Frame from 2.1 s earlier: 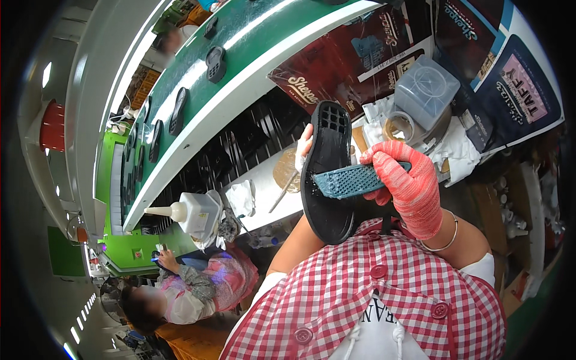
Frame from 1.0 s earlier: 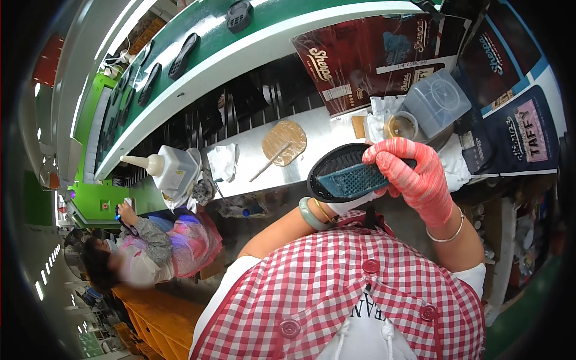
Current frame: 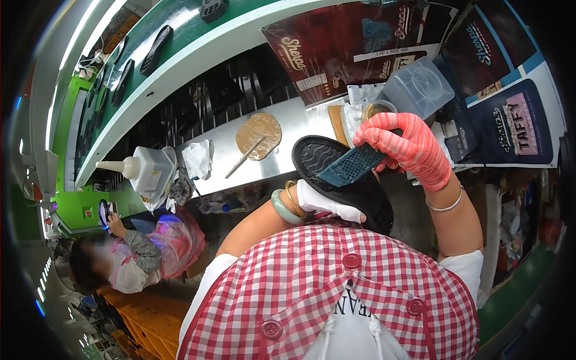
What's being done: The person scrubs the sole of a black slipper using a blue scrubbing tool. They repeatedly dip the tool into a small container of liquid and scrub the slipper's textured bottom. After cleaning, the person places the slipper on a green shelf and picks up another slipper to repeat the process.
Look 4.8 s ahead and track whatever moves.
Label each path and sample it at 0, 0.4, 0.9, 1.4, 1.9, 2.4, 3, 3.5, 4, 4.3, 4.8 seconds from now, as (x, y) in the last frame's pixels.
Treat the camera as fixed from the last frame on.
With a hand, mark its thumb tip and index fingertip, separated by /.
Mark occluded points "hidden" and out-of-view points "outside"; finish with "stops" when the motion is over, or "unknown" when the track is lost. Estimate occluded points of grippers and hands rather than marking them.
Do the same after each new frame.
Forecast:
black slipper sole: (346, 182) (343, 181) (321, 145) (329, 149) (334, 146) (345, 141) (332, 142) (268, 106) outside outside outside
blue scrubbing brush: (357, 162) (368, 172) (368, 133) (362, 134) (363, 146) (365, 175) (346, 161) (379, 105) (359, 115) (392, 105) (355, 78)
black slipper sole: (212, 8) (212, 8) (212, 8) (212, 8) (212, 8) (212, 8) (212, 8) (212, 8) (212, 8) outside (169, 37)
left hand: (361, 221)/(376, 173) (352, 222)/(368, 181) (299, 151)/(325, 153) (305, 161)/(330, 164) (309, 156)/(334, 163) (314, 148)/(340, 155) (306, 151)/(330, 156) (267, 115)/(294, 103) outside outside (211, 46)/(217, 27)
right hand: (374, 138)/(362, 146) (382, 145)/(374, 153) (400, 120)/(385, 120) (383, 121)/(369, 123) (381, 131)/(369, 136) (379, 159)/(368, 162) (356, 181)/(358, 163) (385, 146)/(399, 130) (348, 147)/(362, 139) (412, 139)/(422, 131) (405, 95)/(408, 86)

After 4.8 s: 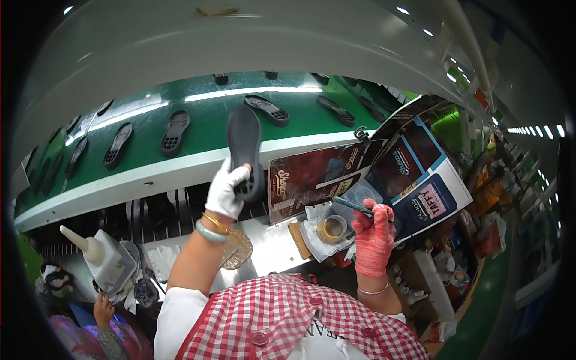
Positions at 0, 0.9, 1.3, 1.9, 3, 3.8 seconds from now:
blue scrubbing brush: (356, 207) (289, 208) (289, 222) (324, 206) (308, 232) (333, 228)
black slipper sole: (245, 153) (278, 202) (280, 199) (277, 202) (281, 205) (288, 216)
left hand: (249, 169)/(248, 151) (277, 208)/(279, 192) (273, 205)/(282, 193) (273, 205)/(279, 191) (273, 207)/(283, 196) (280, 218)/(291, 208)
right hand: (382, 212)/(381, 208) (296, 227)/(295, 216) (300, 238)/(297, 227) (345, 206)/(338, 199) (323, 231)/(317, 225) (358, 222)/(347, 225)

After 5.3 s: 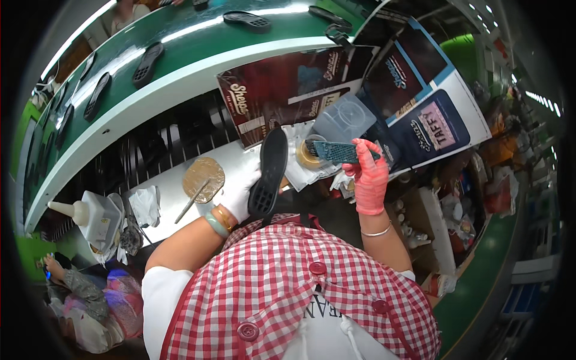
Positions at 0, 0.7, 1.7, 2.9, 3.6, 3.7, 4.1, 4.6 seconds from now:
blue scrubbing brush: (342, 152) (328, 154) (297, 156) (297, 184) (286, 187) (283, 188) (284, 192) (304, 192)
black slipper sole: (269, 172) (271, 170) (263, 161) (280, 161) (290, 199) (287, 201) (292, 203) (280, 201)
left hand: (259, 168)/(271, 161) (257, 171)/(270, 167) (236, 161)/(265, 163) (246, 153)/(282, 150) (270, 159)/(300, 178) (274, 163)/(297, 179) (274, 163)/(297, 191) (261, 173)/(282, 191)
right hand: (363, 147)/(357, 143) (336, 152)/(334, 151) (316, 144)/(308, 145) (309, 175)/(302, 173) (289, 168)/(285, 174) (283, 171)/(280, 177) (289, 175)/(285, 180) (317, 172)/(314, 177)

